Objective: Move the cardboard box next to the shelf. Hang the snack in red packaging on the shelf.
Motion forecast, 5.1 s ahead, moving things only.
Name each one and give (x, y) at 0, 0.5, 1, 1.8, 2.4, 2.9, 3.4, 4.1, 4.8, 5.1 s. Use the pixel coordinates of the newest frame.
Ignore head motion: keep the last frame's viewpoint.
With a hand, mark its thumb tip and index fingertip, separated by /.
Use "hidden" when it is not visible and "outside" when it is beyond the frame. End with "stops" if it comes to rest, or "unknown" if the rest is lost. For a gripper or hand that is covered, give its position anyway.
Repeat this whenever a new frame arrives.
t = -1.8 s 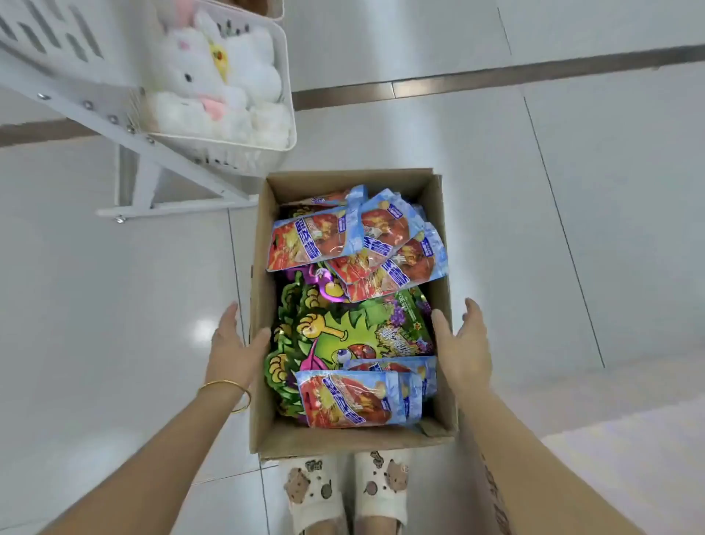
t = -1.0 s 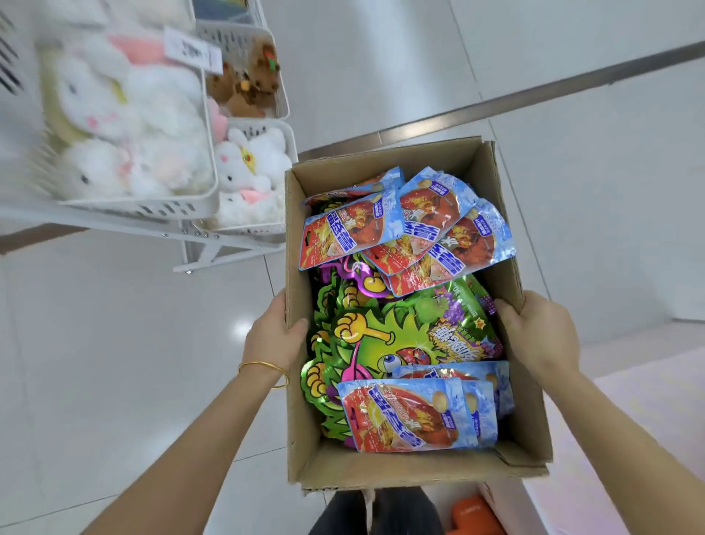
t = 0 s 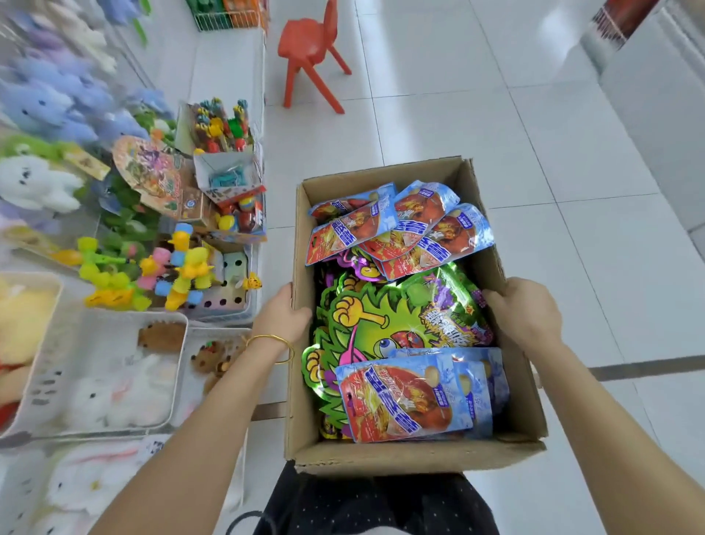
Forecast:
open cardboard box: (403, 320) (370, 96) outside (217, 16) (224, 53) (212, 20) stops
red and blue snack pouch: (350, 203) (313, 9) outside outside (202, 7) outside outside (200, 7) outside outside
red and blue snack pouch: (350, 227) (317, 45) outside outside (207, 37) (202, 16) stops
red and blue snack pouch: (411, 220) (360, 27) outside outside (230, 34) (219, 13) stops
red and blue snack pouch: (436, 244) (384, 32) outside outside (232, 33) outside stops
red and blue snack pouch: (403, 397) (376, 122) outside (213, 19) (214, 57) (205, 22) (202, 15) stops
left hand: (306, 306)/(301, 292) (294, 87)/(287, 86) outside outside (186, 38)/(180, 37) (190, 4)/(179, 5) outside (187, 6)/(178, 4) outside outside
right hand: (492, 290)/(504, 304) (424, 41)/(434, 43) outside outside (242, 31)/(245, 33) outside outside (200, 6)/(204, 6) outside outside

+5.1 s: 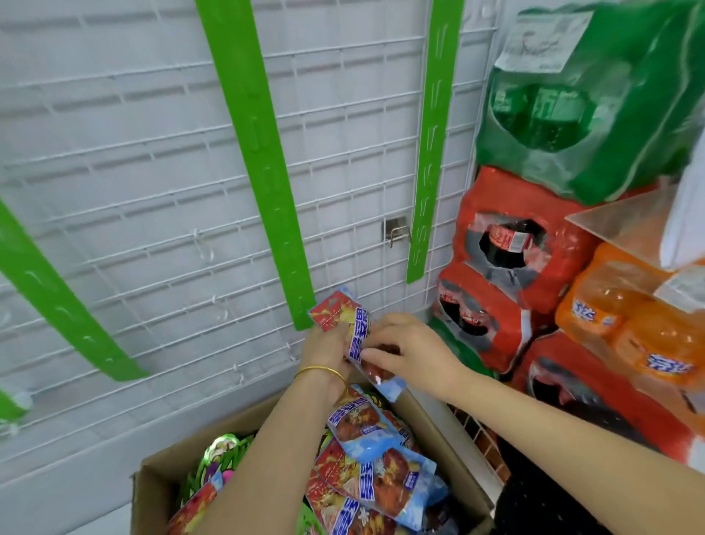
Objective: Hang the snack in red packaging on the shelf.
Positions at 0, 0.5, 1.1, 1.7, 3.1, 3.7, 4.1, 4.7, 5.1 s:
red and blue snack pouch: (355, 342) (411, 322) (453, 302) (454, 290) (425, 302) stops
red and blue snack pouch: (359, 425) (359, 425) (359, 425) (359, 425) (358, 421) (391, 359) (435, 307) (438, 292) (439, 260)
left hand: (352, 325)/(355, 321) (408, 298)/(412, 287) (428, 212)/(411, 190) (436, 232)/(436, 238) (344, 410)/(319, 410) (369, 367)/(375, 354) (421, 204)/(402, 188) (434, 206)/(423, 212) (440, 200)/(439, 216)
right hand: (359, 353)/(361, 350) (421, 280)/(417, 277) (458, 269)/(450, 266) (463, 247)/(460, 248) (395, 379)/(398, 370) (398, 315)/(396, 327) (456, 257)/(453, 260) (462, 237)/(458, 248) (466, 203)/(464, 213)

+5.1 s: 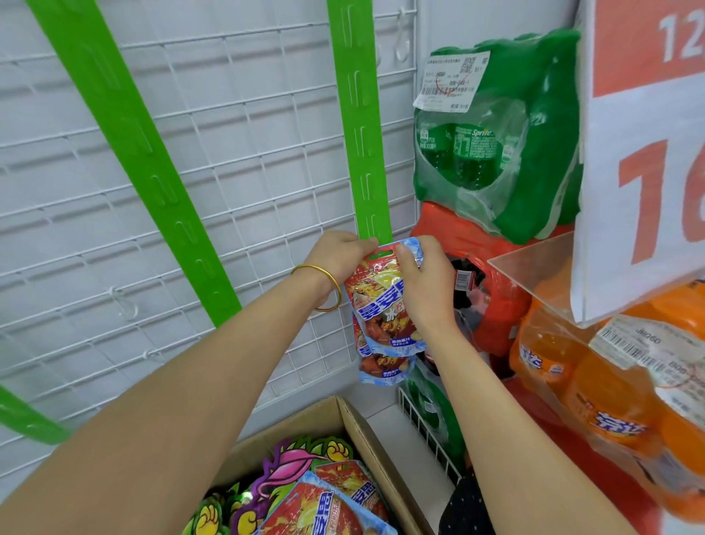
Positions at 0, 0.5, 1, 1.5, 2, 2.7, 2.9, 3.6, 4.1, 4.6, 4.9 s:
red and blue snack pouch: (389, 300) (384, 315) (386, 308) (373, 319) stops
red and blue snack pouch: (323, 512) (323, 512) (323, 512) (323, 512) outside (356, 350) (377, 323) (381, 260) (381, 278) (375, 293) (375, 293)
left hand: (377, 240)/(373, 258) (375, 240)/(376, 257) (349, 267)/(346, 248) (271, 448)/(283, 431) (256, 477)/(264, 464) (337, 273)/(332, 262) (360, 215)/(352, 208) (371, 192)/(368, 209) (364, 194)/(366, 218) (306, 274)/(312, 252) (248, 441)/(257, 424)
right hand: (403, 243)/(405, 252) (399, 263)/(403, 270) (408, 292)/(422, 273) (327, 460)/(342, 465) (313, 522)/(331, 499) (367, 295)/(364, 297) (390, 263)/(386, 266) (393, 194)/(392, 196) (388, 217)/(392, 224) (403, 283)/(395, 252) (317, 446)/(320, 446)

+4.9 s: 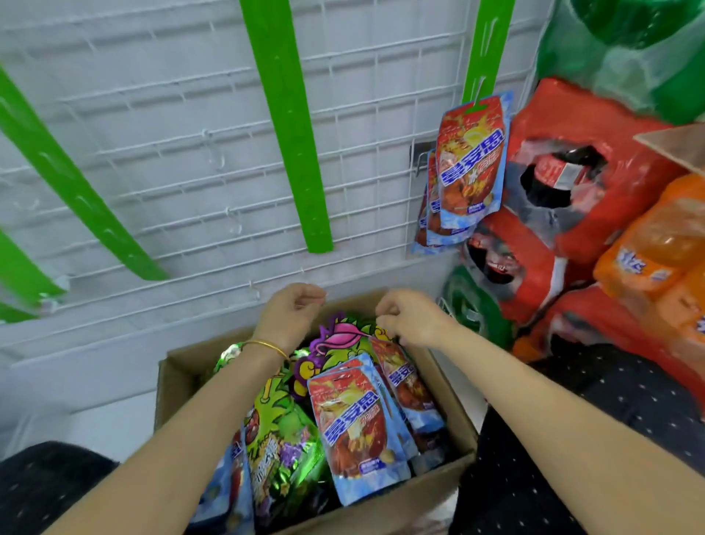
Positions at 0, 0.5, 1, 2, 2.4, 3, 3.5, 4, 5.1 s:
red and blue snack pouch: (404, 381) (406, 390) (361, 320) (512, 93) (504, 104) (491, 119) (491, 135) stops
red and blue snack pouch: (356, 430) (356, 430) (356, 430) (356, 430) (356, 430) (356, 430) (356, 430) (355, 429) (415, 265)
left hand: (317, 302)/(324, 291) (325, 335)/(327, 330) (344, 295)/(354, 294) outside/(506, 16) outside/(500, 19) (486, 28)/(485, 27) (320, 304)/(324, 291) (295, 353)/(299, 341) (330, 202)/(336, 192)
right hand: (378, 318)/(379, 320) (389, 342)/(401, 350) (384, 275)/(392, 275) (539, 10)/(545, 19) (525, 24)/(537, 41) (526, 68)/(550, 40) (388, 296)/(382, 290) (344, 401)/(361, 358) (415, 226)/(409, 228)

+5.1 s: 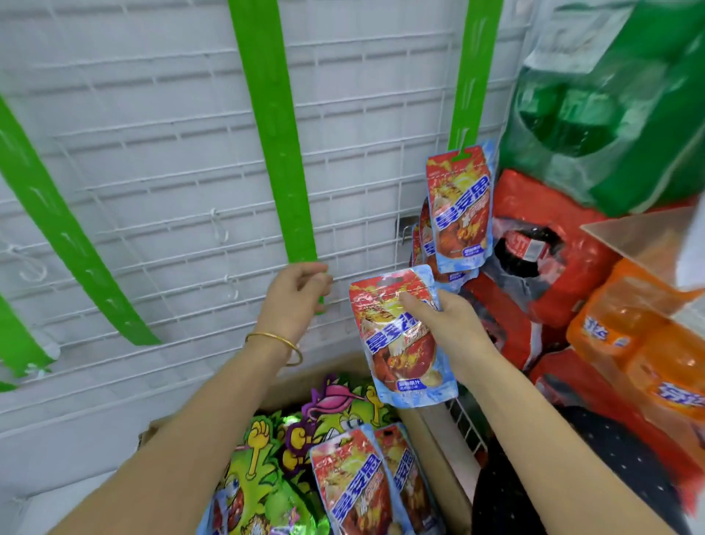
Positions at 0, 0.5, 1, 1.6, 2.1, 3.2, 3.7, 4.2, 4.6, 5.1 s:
red and blue snack pouch: (402, 338) (489, 186) (483, 147) (465, 180) (466, 204) stops
red and blue snack pouch: (355, 488) hidden hidden hidden hidden (355, 421) (471, 230) (491, 107) (484, 104) (477, 129)
left hand: (322, 275)/(328, 265) (486, 65)/(471, 98) (479, 61)/(476, 79) (465, 76)/(462, 98) (412, 144)/(407, 122) (329, 399)/(334, 392) (455, 91)/(447, 90) outside/(479, 22) outside/(486, 9) (464, 46)/(472, 47)
right hand: (400, 297)/(395, 299) (496, 138)/(536, 100) (502, 92)/(497, 67) (496, 123)/(490, 103) (501, 177)/(506, 135) (363, 371)/(367, 373) (480, 173)/(477, 168) (526, 14)/(532, 16) (516, 8)/(519, 15) (511, 43)/(515, 57)

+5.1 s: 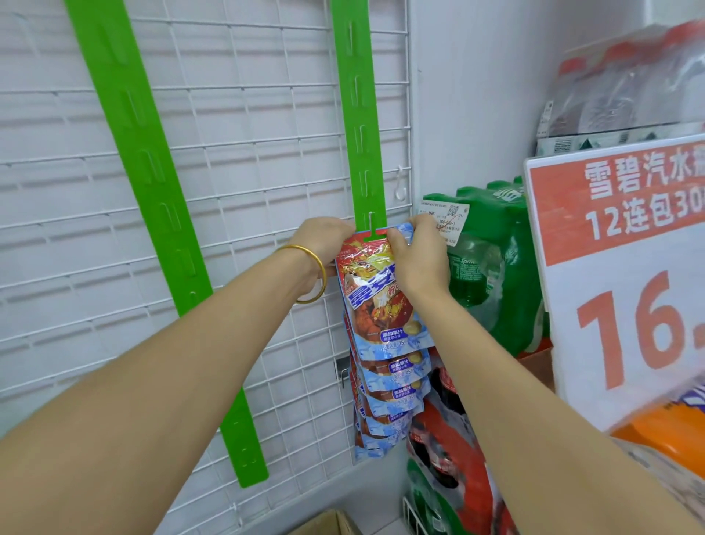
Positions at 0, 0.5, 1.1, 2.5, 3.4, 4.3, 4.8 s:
red and blue snack pouch: (380, 290) (382, 315) (382, 315) (382, 315) (382, 315) (382, 315) hidden
red and blue snack pouch: outside outside outside (388, 233) (388, 244) hidden hidden
left hand: (357, 229)/(361, 234) (300, 346)/(305, 332) outside (365, 152)/(359, 168) (360, 152)/(368, 166) outside outside
right hand: (395, 223)/(402, 230) (391, 357)/(383, 330) outside (400, 173)/(420, 155) (389, 189)/(394, 189) outside outside

